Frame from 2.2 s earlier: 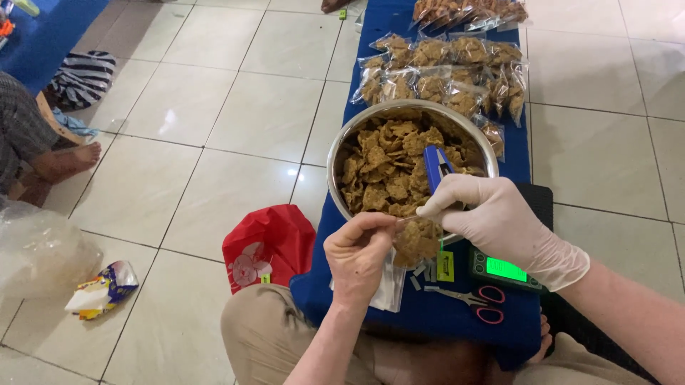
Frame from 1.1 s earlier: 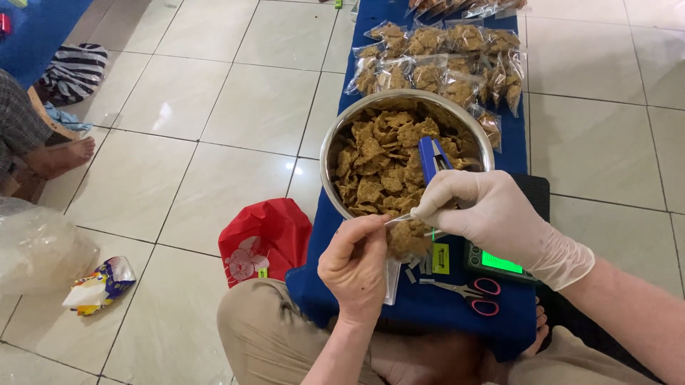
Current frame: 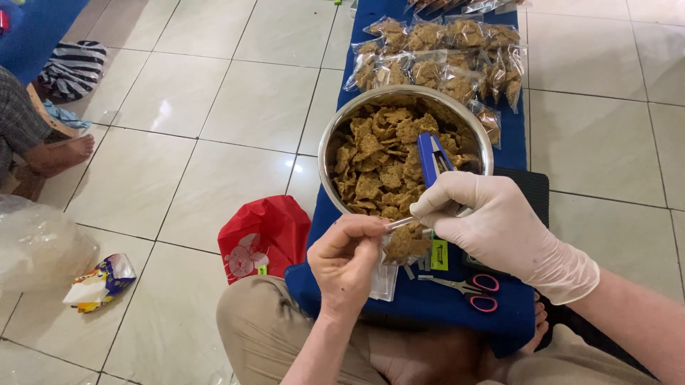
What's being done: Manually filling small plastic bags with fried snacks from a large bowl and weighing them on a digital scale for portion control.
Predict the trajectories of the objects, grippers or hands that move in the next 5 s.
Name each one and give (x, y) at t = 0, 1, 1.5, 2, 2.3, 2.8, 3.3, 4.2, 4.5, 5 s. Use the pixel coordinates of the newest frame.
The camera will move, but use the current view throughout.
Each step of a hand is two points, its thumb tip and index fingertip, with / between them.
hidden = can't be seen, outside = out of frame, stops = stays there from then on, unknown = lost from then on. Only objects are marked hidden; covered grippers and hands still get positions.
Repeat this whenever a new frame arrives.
clear bag filled with fried snacks: (407, 242) (405, 227) (411, 226) (403, 230) (399, 200) (403, 198) (404, 206) (410, 211) (409, 212) (405, 208)
blue stapler: (432, 157) (432, 157) (432, 157) (432, 157) (432, 157) (433, 166) (463, 126) (426, 154) stops
left hand: (373, 240)/(380, 232) (395, 222)/(394, 220) (396, 221)/(401, 214) (397, 208)/(398, 206) (382, 174)/(383, 176) (384, 176)/(390, 177) (393, 187)/(400, 186) (399, 189)/(406, 186) (400, 189)/(404, 187) (397, 184)/(404, 174)
right hand: (439, 227)/(420, 216) (428, 222)/(410, 211) (424, 213)/(413, 198) (421, 205)/(411, 204) (447, 125)/(443, 127) (417, 183)/(448, 162) (445, 132)/(438, 111) (412, 168)/(418, 141) stops

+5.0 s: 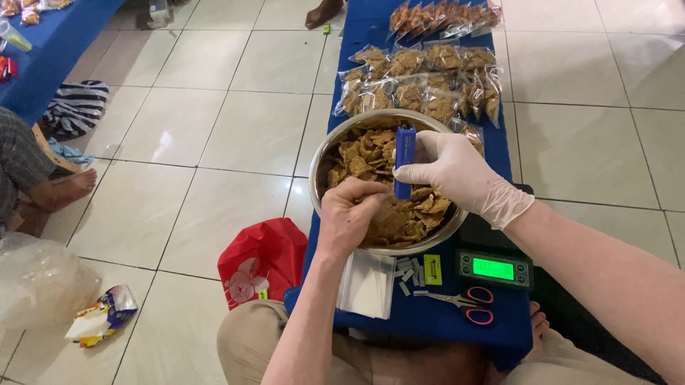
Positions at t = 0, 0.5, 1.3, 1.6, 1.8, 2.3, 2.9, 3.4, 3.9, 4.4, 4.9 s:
clear bag filled with fried snacks: (389, 217) (389, 212) (395, 215) (396, 215) (396, 214) (394, 214) (393, 212) (388, 207) (383, 195) (384, 193) (401, 160)
blue stapler: (404, 163) (410, 158) (395, 164) (389, 164) (391, 162) (389, 162) (384, 161) (422, 164) (419, 189) stops
left hand: (380, 194)/(385, 185) (374, 194)/(375, 188) (376, 195)/(369, 182) (376, 195)/(369, 181) (375, 196)/(369, 181) (375, 195)/(369, 182) (366, 193)/(367, 182) (359, 189)/(355, 179) (351, 184)/(348, 174) (353, 185)/(354, 177) (369, 186)/(369, 179)
right hand: (392, 176)/(399, 155) (399, 168)/(407, 150) (381, 176)/(390, 155) (376, 177)/(387, 156) (378, 174)/(387, 155) (377, 175)/(386, 154) (370, 178)/(380, 153) (420, 180)/(427, 155) (410, 175)/(403, 165) (388, 202)/(385, 184) (419, 167)/(408, 151)

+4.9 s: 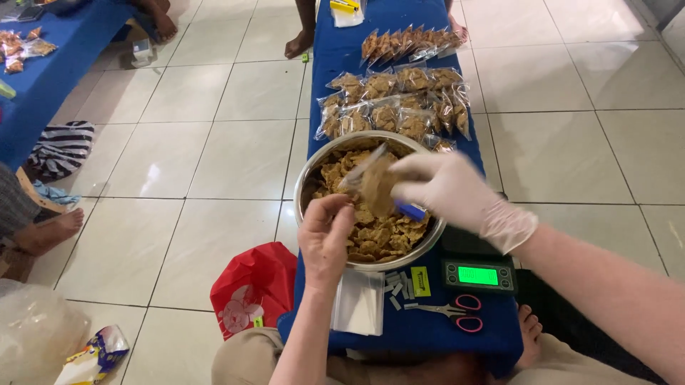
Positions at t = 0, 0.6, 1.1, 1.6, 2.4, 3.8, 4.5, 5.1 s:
clear bag filled with fried snacks: (375, 182) (482, 97) (453, 97) (421, 93) stops
small clear plastic bag: hidden hidden hidden hidden hidden (345, 297) (339, 294) (325, 300)
left hand: (349, 208)/(349, 200) (380, 227)/(379, 220) (381, 229)/(378, 219) (379, 228)/(377, 218) (292, 231)/(277, 215) (319, 291)/(321, 287) (317, 294)/(302, 272) (309, 306)/(306, 299)
right hand: (395, 186)/(383, 171) (509, 106)/(503, 99) (477, 108)/(474, 96) (463, 96)/(460, 94) (413, 224)/(411, 217) (401, 264)/(398, 256) (398, 263)/(395, 255) (350, 313)/(348, 268)

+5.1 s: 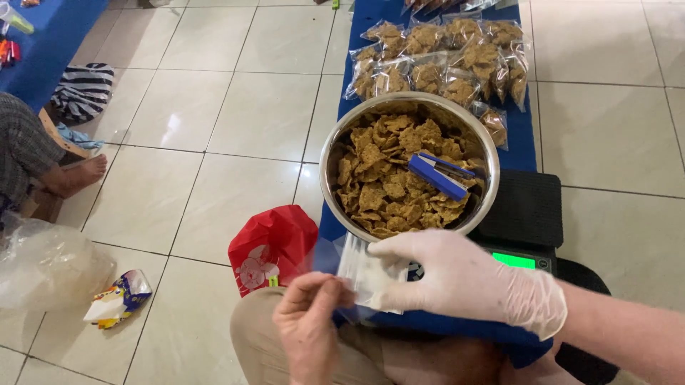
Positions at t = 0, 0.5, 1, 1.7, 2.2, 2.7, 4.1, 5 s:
small clear plastic bag: (350, 281) (424, 318) (393, 303) (371, 305) (349, 271) (349, 250) (365, 250) (349, 250)
left hand: (333, 287)/(329, 279) (392, 313)/(393, 306) (378, 315)/(370, 325) (367, 309)/(368, 322) (341, 252)/(336, 280) (343, 222)/(347, 248) (367, 239)/(374, 244) (343, 237)/(350, 238)
right hand: (384, 301)/(379, 251) (442, 304)/(447, 308) (424, 259)/(407, 221) (392, 310)/(396, 309) (374, 194)/(365, 184) (366, 207)/(362, 204) (369, 226)/(364, 220) (406, 204)/(404, 208)

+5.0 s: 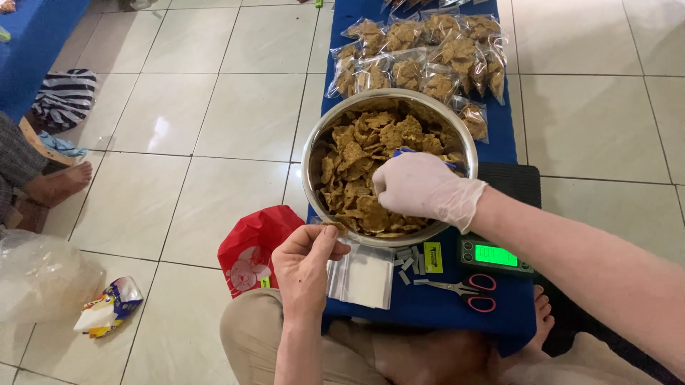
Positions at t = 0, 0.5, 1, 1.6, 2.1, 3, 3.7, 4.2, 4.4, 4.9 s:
small clear plastic bag: (336, 244) (336, 243) (339, 242) (343, 240) (340, 237) (289, 232) (292, 240) (298, 241) (302, 242) (311, 245)
left hand: (329, 231)/(337, 232) (331, 232)/(339, 233) (333, 235)/(341, 235) (338, 234)/(348, 239) (331, 227)/(340, 234) (289, 241)/(288, 225) (314, 257)/(299, 233) (321, 261)/(305, 231) (325, 261)/(308, 232) (331, 264)/(317, 235)
right hand: (391, 197)/(391, 202) (390, 182)/(396, 178) (382, 206)/(389, 202) (347, 231)/(350, 229) (353, 254)/(356, 238) (335, 192)/(330, 193) (361, 192)/(375, 183) (372, 198)/(375, 198) (370, 188)/(373, 183) (373, 202)/(379, 202)

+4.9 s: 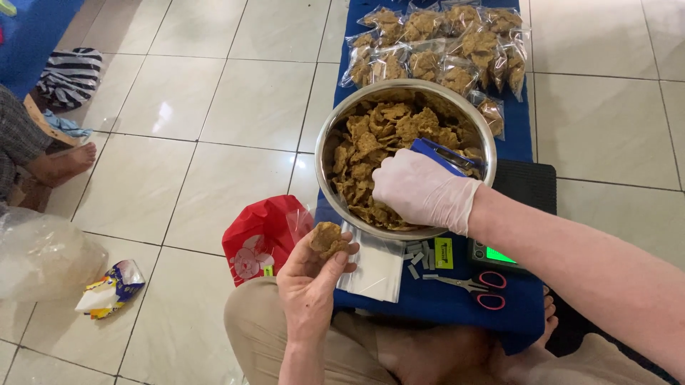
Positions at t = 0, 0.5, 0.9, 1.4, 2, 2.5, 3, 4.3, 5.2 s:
small clear plastic bag: (323, 236) (331, 238) (337, 243) (349, 249) (362, 257) (368, 261) (369, 258) (350, 252) (364, 257)
fried snack piece: hidden hidden hidden (366, 188) (358, 228) (368, 245) (369, 253) hidden hidden
fried snack piece: hidden hidden hidden hidden hidden hidden hidden (355, 203) (354, 240)
left hand: (344, 257)/(330, 227) (348, 257)/(336, 227) (353, 262)/(341, 232) (361, 265)/(354, 237) (373, 272)/(366, 240) (374, 277)/(377, 250) (377, 269)/(368, 233) (364, 265)/(353, 238) (374, 266)/(369, 236)
right hand: (387, 196)/(392, 196) (390, 208)/(392, 208) (396, 203)/(390, 206) (386, 180)/(372, 175) (378, 226)/(365, 223) (383, 235)/(366, 238) (378, 246)/(371, 245) (370, 201)/(361, 199) (372, 241)/(362, 240)

